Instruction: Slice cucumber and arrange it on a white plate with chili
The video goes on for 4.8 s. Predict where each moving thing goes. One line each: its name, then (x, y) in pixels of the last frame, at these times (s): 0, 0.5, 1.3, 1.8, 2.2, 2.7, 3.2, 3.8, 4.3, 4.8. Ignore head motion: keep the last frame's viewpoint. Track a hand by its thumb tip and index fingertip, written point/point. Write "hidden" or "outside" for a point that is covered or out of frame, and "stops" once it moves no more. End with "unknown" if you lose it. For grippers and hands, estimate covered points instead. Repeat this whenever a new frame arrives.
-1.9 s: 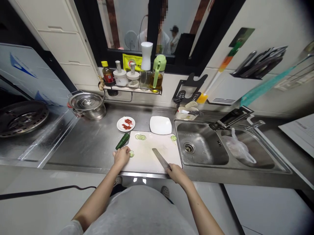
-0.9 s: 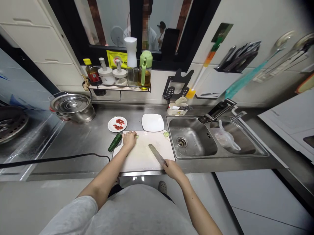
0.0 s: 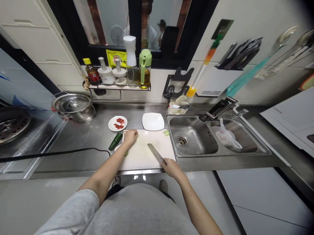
kitchen knife: (158, 155) (155, 157) (146, 158) (142, 156) (142, 156) (151, 158) (151, 158) (152, 156) (156, 155) (157, 156)
cucumber slice: (137, 135) (137, 147) (135, 147) (135, 147) (135, 147) (135, 147) (127, 148) (126, 152) stops
left hand: (136, 134)/(138, 135) (136, 146)/(136, 145) (131, 146)/(134, 145) (131, 146)/(133, 144) (131, 146)/(133, 144) (132, 146)/(133, 145) (129, 149)/(129, 148) (124, 150)/(125, 149) (134, 135)/(134, 133) (134, 135)/(135, 134)
right hand: (162, 163)/(163, 165) (160, 164)/(160, 166) (153, 165)/(152, 167) (150, 164)/(148, 164) (150, 165)/(148, 164) (155, 164)/(155, 167) (155, 164)/(156, 167) (156, 162)/(156, 165) (159, 163)/(160, 165) (160, 163)/(161, 165)

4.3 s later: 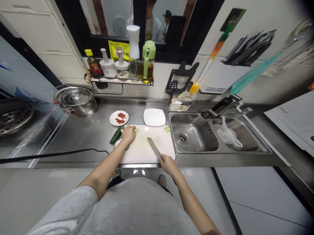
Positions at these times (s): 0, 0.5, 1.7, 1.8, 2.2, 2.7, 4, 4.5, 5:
kitchen knife: (156, 150) (157, 151) (156, 149) (156, 149) (155, 149) (147, 155) (144, 152) (150, 151) (158, 148)
cucumber slice: (137, 130) (137, 130) (137, 130) (137, 131) (136, 144) stops
left hand: (135, 130)/(135, 128) (135, 130)/(136, 129) (135, 129)/(137, 129) (137, 131)/(137, 131) (133, 143)/(135, 142) stops
right hand: (160, 158)/(160, 160) (161, 158)/(161, 160) (159, 156)/(159, 157) (159, 156)/(159, 157) (159, 156)/(159, 157) (153, 161)/(154, 163) (151, 161)/(149, 160) (154, 157)/(155, 159) (161, 153)/(160, 156)

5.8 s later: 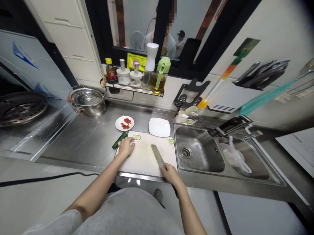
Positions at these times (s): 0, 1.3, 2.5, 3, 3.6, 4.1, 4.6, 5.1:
kitchen knife: (159, 158) (160, 159) (152, 165) (150, 165) (149, 163) (149, 162) (156, 164) (161, 161)
cucumber slice: (138, 138) (139, 137) (141, 151) stops
left hand: (133, 143)/(134, 140) (138, 135)/(139, 136) (137, 150)/(139, 148) stops
right hand: (162, 166)/(161, 169) (163, 166)/(162, 170) (155, 172)/(155, 175) (156, 173)/(155, 174) (154, 172)/(153, 172) (154, 171)/(153, 171) (159, 172)/(159, 174) (163, 169)/(163, 171)

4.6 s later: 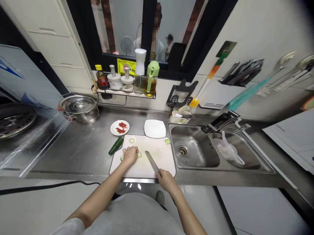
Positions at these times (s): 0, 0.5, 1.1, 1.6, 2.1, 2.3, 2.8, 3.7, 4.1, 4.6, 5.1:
cucumber slice: (139, 155) (139, 156) (128, 157) (126, 158) (126, 158) (126, 158) (123, 159) stops
cucumber slice: (132, 140) (132, 140) (132, 140) (132, 140) (132, 140) (132, 140) (132, 140) (131, 139) (132, 140) (141, 156) (139, 157)
left hand: (135, 154)/(138, 153) (136, 154)/(138, 153) (127, 156)/(127, 155) (123, 157)/(125, 155) (126, 159)/(122, 161) (128, 158)/(125, 160) (123, 157)/(121, 158) (132, 140)/(133, 139) (132, 141)/(132, 141) (141, 155)/(140, 155) (135, 154)/(136, 153)

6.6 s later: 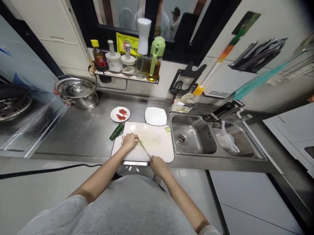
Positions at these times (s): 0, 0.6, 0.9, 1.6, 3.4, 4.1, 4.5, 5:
kitchen knife: (147, 152) (153, 150) (167, 146) (167, 144) stops
square white plate: (156, 116) (156, 116) (156, 116) (156, 116) (158, 117) (148, 143) (147, 144) (145, 144)
cucumber slice: hidden (141, 143) (141, 143) (127, 143) hidden (128, 143) stops
right hand: (152, 160)/(151, 161) (157, 157)/(156, 159) (168, 154)/(169, 152) (168, 154)/(170, 149) (167, 117)/(167, 119) (159, 142)/(159, 145) (156, 146)/(158, 148) (157, 146)/(157, 149)

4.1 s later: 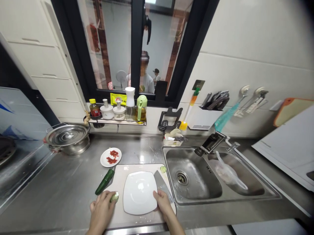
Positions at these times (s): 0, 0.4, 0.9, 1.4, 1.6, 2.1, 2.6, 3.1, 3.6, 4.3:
square white plate: (140, 193) (139, 194) (137, 194) (137, 195) (137, 196) (137, 195) (135, 205) stops
cucumber slice: (115, 196) (114, 197) (114, 195) (114, 196) (114, 196) (115, 195) (126, 190) (129, 188) (131, 183) (136, 185)
left hand: (114, 198)/(116, 193) (110, 201)/(113, 195) (111, 196)/(112, 192) (111, 196)/(113, 196) (112, 194)/(113, 193) (115, 193)/(114, 192) (126, 189)/(124, 181) (126, 183)/(127, 181) (131, 186)/(129, 174) (136, 185)/(134, 175)
right hand: (153, 189)/(153, 193) (150, 195)/(153, 199) (151, 195)/(151, 198) unknown

